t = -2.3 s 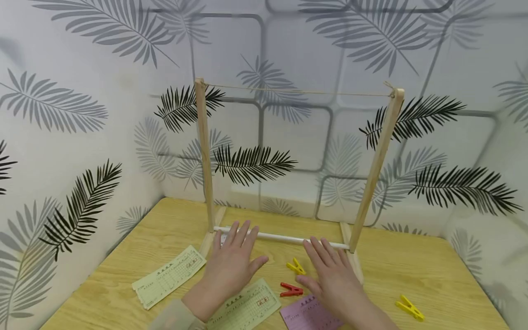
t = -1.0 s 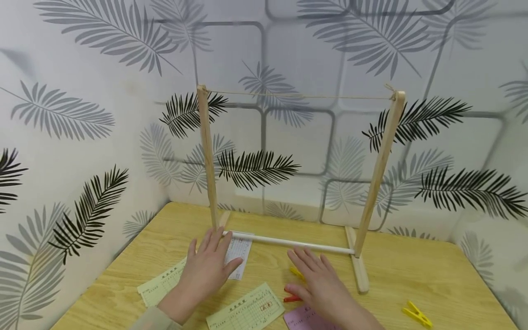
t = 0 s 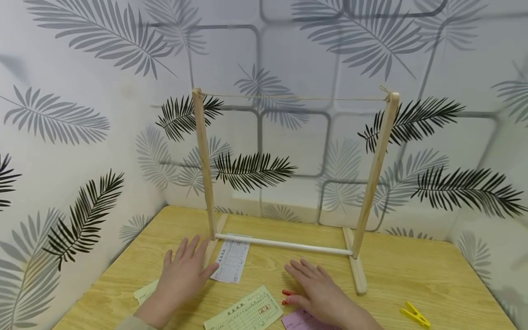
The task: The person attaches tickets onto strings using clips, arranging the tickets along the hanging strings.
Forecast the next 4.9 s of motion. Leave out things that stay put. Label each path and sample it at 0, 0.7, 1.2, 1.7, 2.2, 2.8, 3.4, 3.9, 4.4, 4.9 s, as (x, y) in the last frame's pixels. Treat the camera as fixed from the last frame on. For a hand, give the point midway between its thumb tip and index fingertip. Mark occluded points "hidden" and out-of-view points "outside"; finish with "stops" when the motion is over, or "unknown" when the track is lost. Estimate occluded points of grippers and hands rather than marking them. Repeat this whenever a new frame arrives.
pale green paper ticket: (146, 292) (146, 292) (146, 292) (146, 292) (146, 292) (146, 292) (146, 292) (200, 270) (191, 280) (188, 282)
left hand: (218, 245) (207, 250) (202, 252) (198, 254) (196, 259) (193, 261) (193, 261) (193, 260) (190, 259) (181, 253)
right hand: (286, 272) (287, 272) (289, 273) (290, 272) (290, 271) (293, 270) (295, 278) stops

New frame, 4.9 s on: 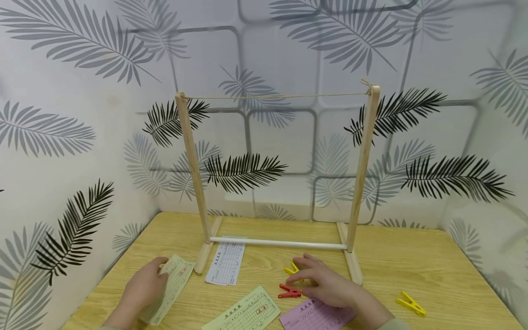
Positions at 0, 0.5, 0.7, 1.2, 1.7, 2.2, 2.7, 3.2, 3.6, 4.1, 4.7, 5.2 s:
pale green paper ticket: (171, 288) (173, 280) (173, 278) (177, 273) (184, 268) (189, 263) (198, 255) (208, 240) (217, 232) (222, 223) stops
left hand: (176, 258) (176, 253) (176, 252) (181, 247) (185, 242) (189, 239) (198, 231) (206, 218) (213, 210) (217, 203) stops
right hand: (293, 277) (293, 278) (292, 277) (292, 279) (289, 279) (287, 273) (285, 276) (288, 277) (290, 277) (289, 276) (284, 271) (284, 272)

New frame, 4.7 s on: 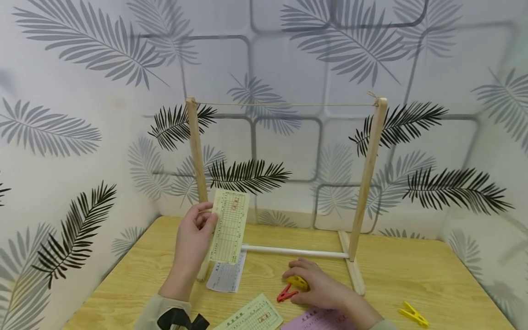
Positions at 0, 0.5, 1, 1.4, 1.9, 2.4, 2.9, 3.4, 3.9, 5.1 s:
pale green paper ticket: (229, 226) (228, 226) (227, 226) (226, 225) (226, 225) (225, 225) (225, 224) (222, 222) (217, 211) (222, 184)
red clothespin: (287, 292) (286, 293) (286, 293) (287, 293) (287, 293) (285, 292) (283, 284) (285, 257) (287, 225) (277, 140)
left hand: (221, 206) (220, 206) (219, 205) (218, 205) (217, 205) (217, 204) (216, 204) (214, 202) (208, 194) (212, 167)
right hand: (286, 278) (287, 279) (287, 281) (290, 282) (292, 282) (291, 282) (288, 274) (289, 247) (289, 216) (280, 140)

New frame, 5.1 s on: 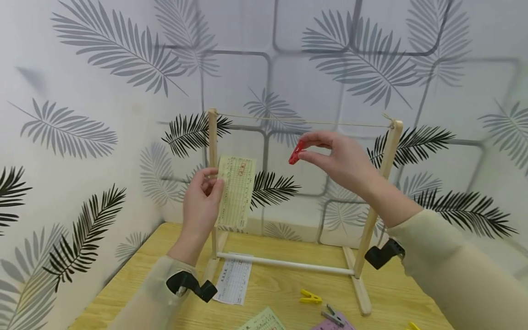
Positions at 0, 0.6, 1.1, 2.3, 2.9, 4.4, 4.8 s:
pale green paper ticket: (235, 192) (236, 184) (239, 177) (245, 164) (246, 160) (242, 157) (247, 156)
red clothespin: (296, 153) (282, 116) (270, 106) (253, 109) (251, 112) (245, 118) (245, 119)
left hand: (226, 175) (227, 169) (229, 162) (233, 151) (234, 148) (229, 147) (225, 152)
right hand: (297, 152) (284, 117) (272, 106) (256, 108) (254, 111) (248, 114) (253, 113)

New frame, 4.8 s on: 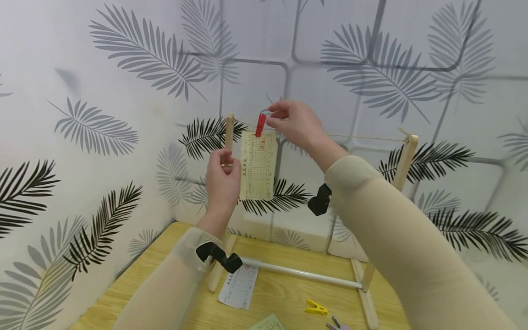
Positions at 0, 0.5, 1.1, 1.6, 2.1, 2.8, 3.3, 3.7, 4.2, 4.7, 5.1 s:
white paper ticket: (239, 285) (239, 285) (239, 285) (239, 285) (239, 285) (239, 285) (239, 285) (239, 285) (239, 285) (252, 279) (262, 281)
left hand: (239, 156) (237, 162) (240, 174) (243, 194) (245, 208) (257, 239) (258, 253) (257, 259) (255, 263) (258, 269) (265, 274)
right hand: (268, 120) (281, 127) (299, 147) (306, 189) (317, 221) (324, 254) (324, 269) (321, 279) (318, 283) (318, 286) (318, 288)

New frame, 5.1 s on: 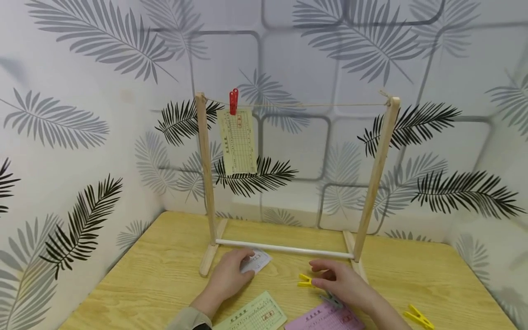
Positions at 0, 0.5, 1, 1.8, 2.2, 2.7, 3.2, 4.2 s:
white paper ticket: (254, 263) (256, 268) (248, 274) (245, 273) (242, 271) (246, 265) (248, 258) (248, 250)
left hand: (256, 256) (257, 260) (245, 261) (242, 259) (241, 253) (242, 247) (244, 243) (244, 236)

